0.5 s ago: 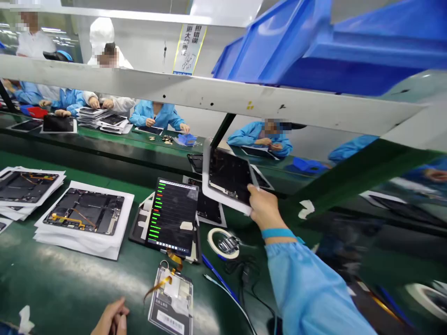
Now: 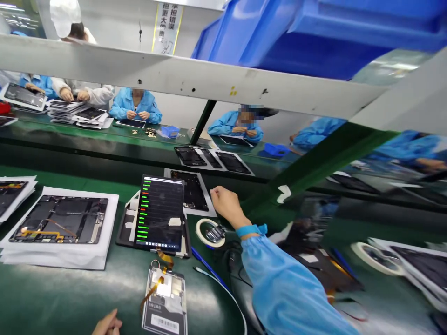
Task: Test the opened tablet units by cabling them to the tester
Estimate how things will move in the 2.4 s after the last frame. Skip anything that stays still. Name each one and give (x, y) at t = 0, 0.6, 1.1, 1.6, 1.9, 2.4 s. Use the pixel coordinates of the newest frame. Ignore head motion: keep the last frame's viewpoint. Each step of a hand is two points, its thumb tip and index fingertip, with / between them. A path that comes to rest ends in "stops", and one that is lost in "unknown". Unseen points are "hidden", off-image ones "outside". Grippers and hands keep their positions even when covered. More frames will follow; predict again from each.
opened tablet on white foam sheet: (61, 220) (61, 220) (70, 224) stops
right hand: (211, 191)/(212, 195) (177, 208)/(186, 220) (102, 229)/(110, 227) (103, 227)/(104, 234) (105, 228)/(105, 233) (103, 231)/(101, 234)

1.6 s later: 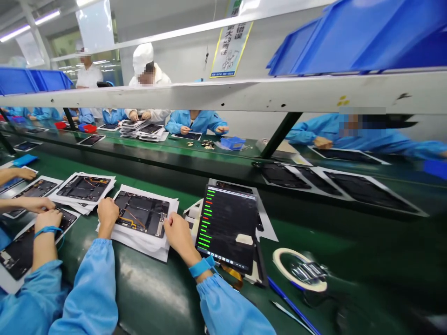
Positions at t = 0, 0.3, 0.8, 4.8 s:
opened tablet on white foam sheet: (141, 213) (141, 212) (140, 211) outside
left hand: (113, 201)/(115, 203) (111, 203)/(113, 203) (111, 197)/(112, 203) (217, 304)/(221, 314)
right hand: (169, 220)/(171, 226) (170, 222)/(172, 226) (169, 224)/(169, 224) outside

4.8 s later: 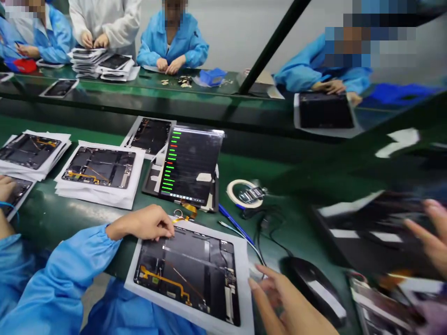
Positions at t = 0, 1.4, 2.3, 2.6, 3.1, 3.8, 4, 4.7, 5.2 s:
opened tablet on white foam sheet: (189, 272) (185, 256) stops
left hand: (167, 235)/(170, 241) (159, 243)/(162, 253) (161, 241)/(157, 244) (155, 228)/(159, 233) (174, 235)/(178, 231) (205, 255)/(205, 255) (193, 254)/(195, 250) (198, 255)/(195, 248) (201, 254)/(196, 247)
right hand: (247, 279)/(248, 264) (168, 249)/(169, 253) (167, 247)/(169, 248) (165, 241)/(169, 240) (139, 252)/(131, 246) (211, 214)/(214, 224) (186, 196)/(184, 196) (176, 187)/(171, 181) (170, 192)/(164, 186)

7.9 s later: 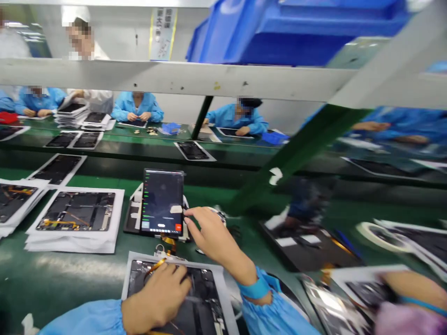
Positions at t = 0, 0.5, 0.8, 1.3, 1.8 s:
white charging cable: hidden (241, 303) (252, 315) (254, 334) outside
left hand: (179, 296)/(187, 284) (187, 275)/(189, 278) (199, 264)/(200, 267) (199, 257)/(198, 260) (200, 258)/(200, 260)
right hand: (189, 219)/(184, 217) (205, 247)/(205, 248) (220, 254)/(216, 256) (238, 304)/(230, 302) (238, 306)/(229, 301)

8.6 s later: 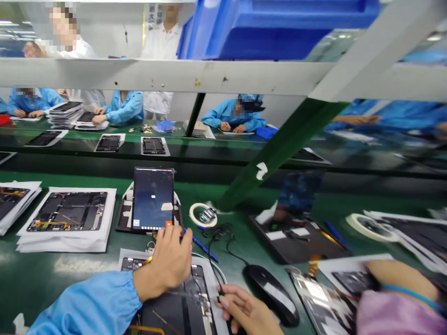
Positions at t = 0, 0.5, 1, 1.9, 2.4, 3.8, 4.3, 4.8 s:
black mouse USB plug with white tag: (221, 296) (220, 289) (220, 283) (218, 288) (217, 290) hidden hidden (213, 293)
black computer mouse: (272, 294) (272, 294) (272, 294) (272, 294) (272, 294) hidden hidden (272, 279)
left hand: (187, 247)/(189, 232) (192, 256)/(191, 259) (193, 250)/(191, 256) (198, 250)/(198, 252) (197, 250)/(197, 254) (193, 268)/(193, 271) (193, 267)/(192, 270) (193, 256)/(195, 262)

